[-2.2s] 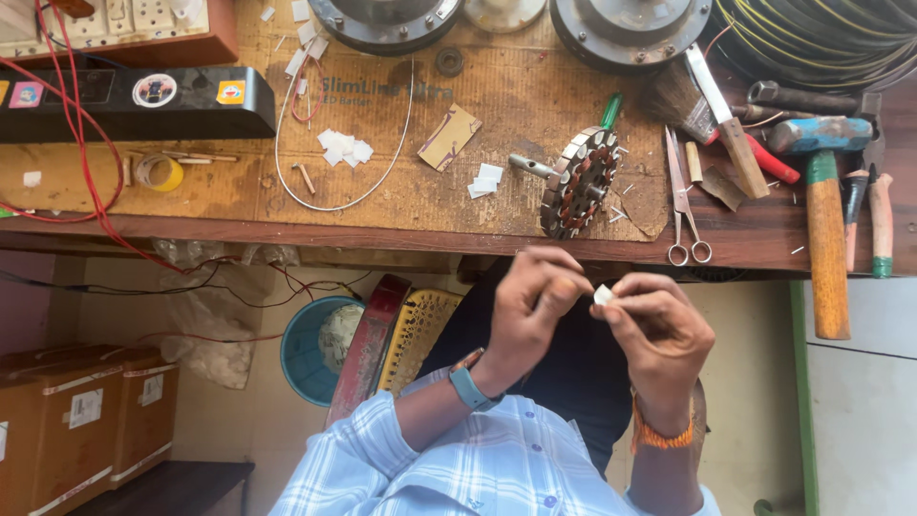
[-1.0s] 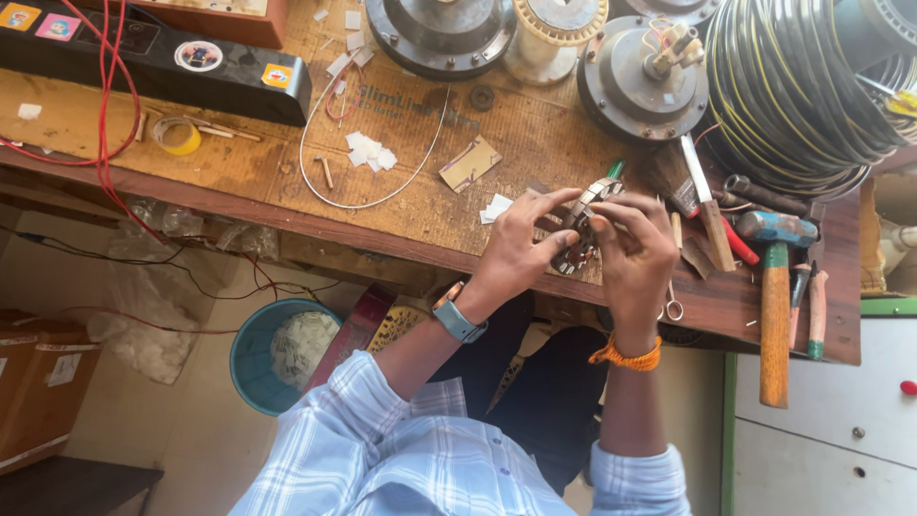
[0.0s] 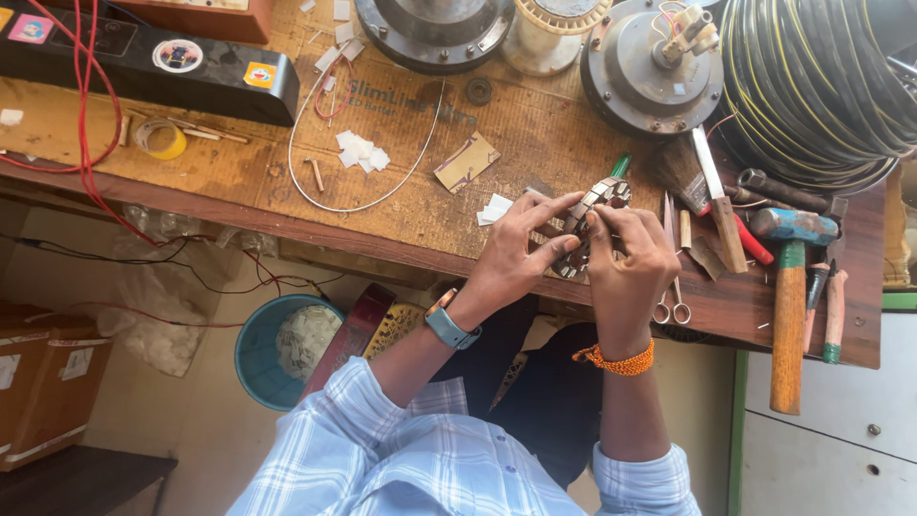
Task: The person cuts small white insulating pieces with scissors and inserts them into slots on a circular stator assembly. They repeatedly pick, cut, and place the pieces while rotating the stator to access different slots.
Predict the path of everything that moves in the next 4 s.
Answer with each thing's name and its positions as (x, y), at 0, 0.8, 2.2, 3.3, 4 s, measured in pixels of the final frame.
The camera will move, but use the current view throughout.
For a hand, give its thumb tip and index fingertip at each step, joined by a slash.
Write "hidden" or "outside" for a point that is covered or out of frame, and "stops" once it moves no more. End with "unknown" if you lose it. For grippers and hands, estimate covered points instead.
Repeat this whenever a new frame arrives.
steel scissors: (671, 264) (671, 264) (675, 288) (660, 356) (585, 382)
small white insulating piece: hidden hidden hidden (552, 304) (583, 338)
left hand: (575, 244)/(582, 191) (496, 230)/(488, 208) (449, 182)/(464, 165) (546, 303)/(550, 288) (582, 332)/(584, 328)
right hand: (594, 213)/(600, 207) (702, 333)/(698, 327) (647, 323)/(675, 297) (594, 375)/(599, 344) (539, 452)/(527, 382)

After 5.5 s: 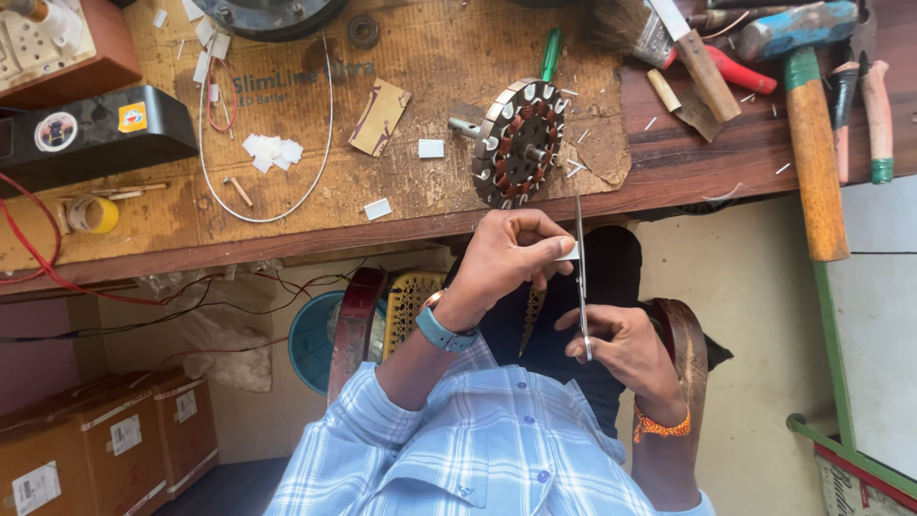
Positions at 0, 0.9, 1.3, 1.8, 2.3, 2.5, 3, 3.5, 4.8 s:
circular stator with shaft: (519, 145) (519, 145) (519, 145) (519, 145) (519, 145) (519, 145) (519, 145) (501, 136) (508, 134)
steel scissors: (582, 284) (630, 112) stops
small white insulating piece: (569, 251) (558, 262) (581, 256) (579, 269) (577, 261) (579, 262) (529, 205) (498, 121) (506, 124)
left hand: (568, 240)/(568, 244) (553, 263)/(546, 263) (574, 258)/(568, 252) (565, 291)/(562, 277) (569, 275)/(551, 281) (573, 276)/(562, 280) (492, 198)/(449, 152) (505, 159)/(490, 103) (507, 161)/(490, 102)
right hand: (570, 344)/(562, 318) (591, 234)/(588, 210) (591, 259)/(592, 243) (586, 266)/(591, 260) (578, 269)/(586, 261) (586, 264)/(588, 267) (536, 208)/(538, 204) (504, 123)/(505, 118) (514, 124)/(513, 109)

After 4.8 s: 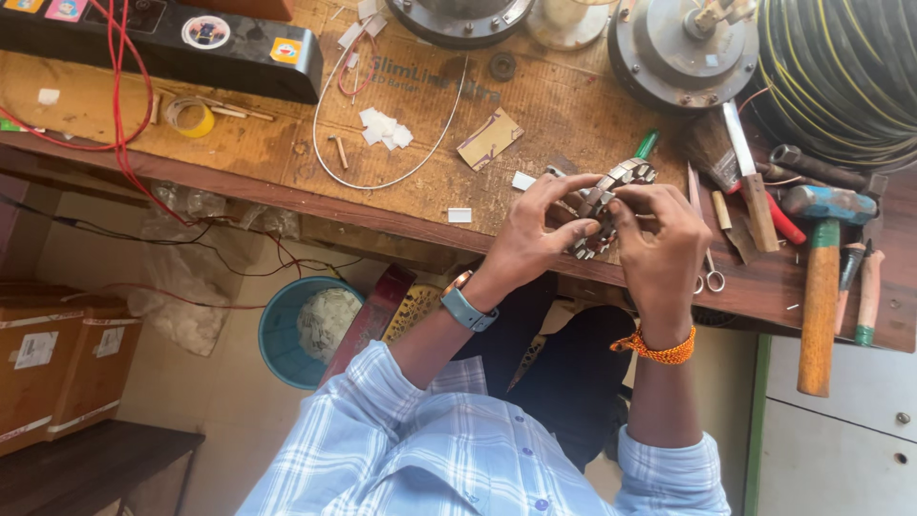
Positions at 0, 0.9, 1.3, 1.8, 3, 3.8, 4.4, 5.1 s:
small white insulating piece: (608, 198) (610, 203) (605, 195) (609, 190) (614, 193) (615, 191) (611, 191) (681, 220)
left hand: (593, 227)/(599, 175) (594, 233)/(588, 187) (595, 230)/(588, 198) (597, 229)/(591, 197) (599, 230)/(592, 197) (602, 227)/(596, 195) (600, 229)/(595, 196) (599, 228)/(599, 186)
right hand: (614, 200)/(619, 189) (619, 204)/(631, 187) (616, 194)/(625, 185) (618, 192)/(627, 186) (624, 195)/(632, 188) (622, 197)/(636, 192) (620, 193)/(624, 191) (695, 216)/(698, 220)

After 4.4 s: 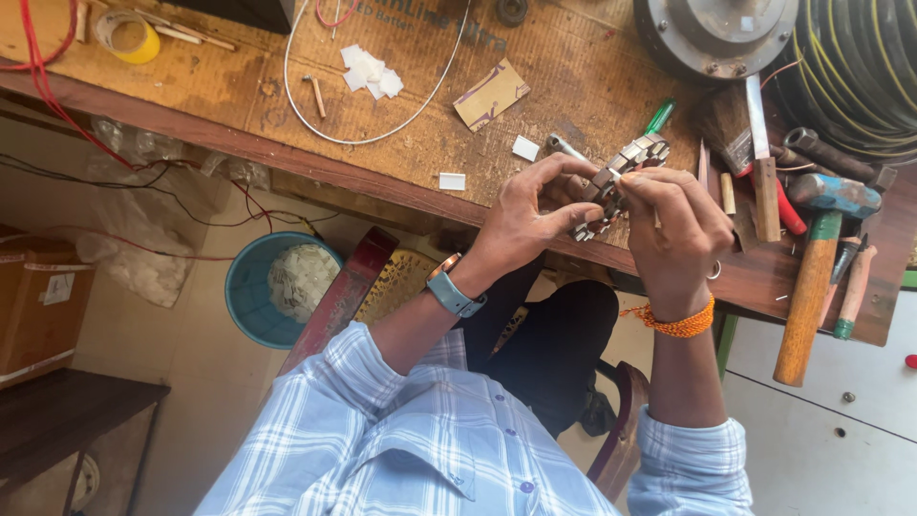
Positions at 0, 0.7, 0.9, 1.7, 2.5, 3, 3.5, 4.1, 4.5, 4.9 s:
circular stator with shaft: (619, 186) (620, 186) (619, 189) (627, 166) (637, 171) (624, 186) (616, 186) (617, 197) (607, 192) (595, 197)
green-handled screwdriver: (659, 118) (659, 118) (659, 118) (659, 118) (659, 118) (659, 118) (659, 118) (656, 128) (644, 261) (618, 268)
small white insulating piece: (616, 175) (684, 211) (652, 203) (638, 180) (638, 182) (639, 197) (638, 191) (624, 178) stops
left hand: (597, 214)/(596, 176) (597, 213)/(601, 166) (591, 215)/(595, 173) (609, 175)/(606, 130) (616, 162)/(601, 147) (597, 192)/(593, 158) (581, 206)/(582, 172) (580, 270)/(625, 144) (563, 271)/(615, 164) (555, 275)/(595, 184)
right hand: (624, 176)/(630, 175) (699, 208)/(700, 212) (666, 200)/(670, 204) (646, 183)/(652, 187) (644, 182)/(651, 187) (650, 198)/(656, 194) (648, 188)/(655, 186) (662, 139)/(659, 123) (630, 261)/(639, 224) (601, 267)/(607, 232)

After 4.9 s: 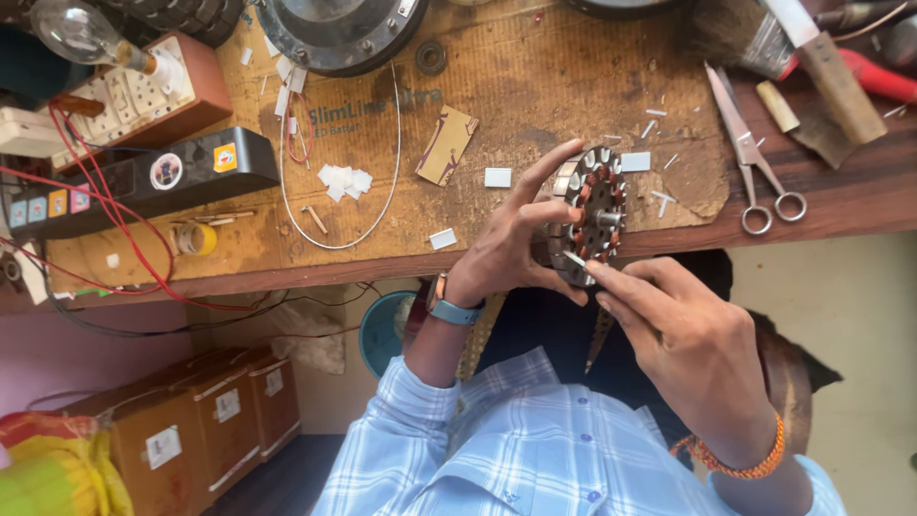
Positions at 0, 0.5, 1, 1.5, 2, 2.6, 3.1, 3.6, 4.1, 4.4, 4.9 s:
circular stator with shaft: (589, 215) (573, 211) (578, 219) (583, 221) (582, 225) (570, 225) (574, 225) (579, 231) (577, 231) (578, 234) (601, 246)
green-handled screwdriver: (630, 294) (609, 294) (609, 293) (618, 295) (619, 302) (628, 273) (634, 270) (619, 273) (620, 278) (745, 238) (714, 74)
left hand: (585, 305)/(576, 208) (583, 298)/(563, 193) (580, 306)/(564, 207) (582, 306)/(565, 204) (583, 308)/(568, 207) (583, 308)/(570, 210) (586, 308)/(574, 208) (587, 307)/(574, 211) (587, 309)/(574, 210) (590, 308)/(564, 197) (580, 310)/(592, 187)
right hand: (609, 300)/(597, 264) (596, 311)/(590, 262) (608, 305)/(598, 259) (610, 292)/(610, 265) (616, 309)/(613, 278) (628, 292)/(625, 265) (637, 291)/(629, 262) (617, 287)/(602, 264) (610, 289)/(608, 267) (715, 237)/(713, 213) (645, 180)/(639, 151)

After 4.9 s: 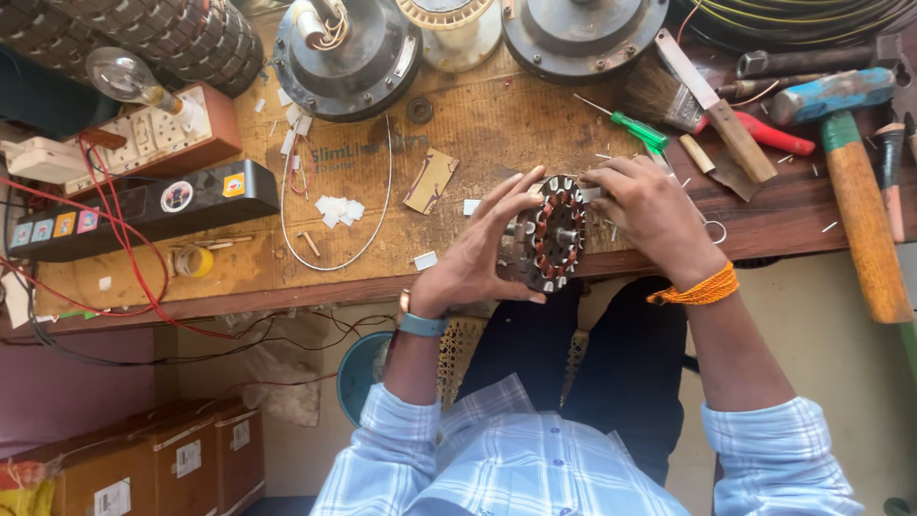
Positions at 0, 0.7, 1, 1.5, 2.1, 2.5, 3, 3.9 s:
circular stator with shaft: (552, 234) (571, 199) (568, 187) (549, 191) (549, 191) (549, 191) (549, 191) (541, 191)
small white insulating piece: (590, 193) (646, 239) (610, 263) (603, 295) (586, 309) (588, 312) (597, 281) (549, 175)
left hand: (543, 309)/(546, 196) (541, 241)/(523, 178) (562, 240)/(542, 168) (561, 259)/(532, 206) (576, 342)/(566, 324) (573, 323)/(564, 333) (543, 267)/(528, 243) (580, 242)/(533, 166)
right hand: (593, 200)/(587, 177) (656, 241)/(662, 225) (622, 258)/(624, 255) (610, 290)/(615, 285) (600, 303)/(601, 294) (597, 317)/(601, 308) (606, 289)/(615, 288) (556, 180)/(559, 174)

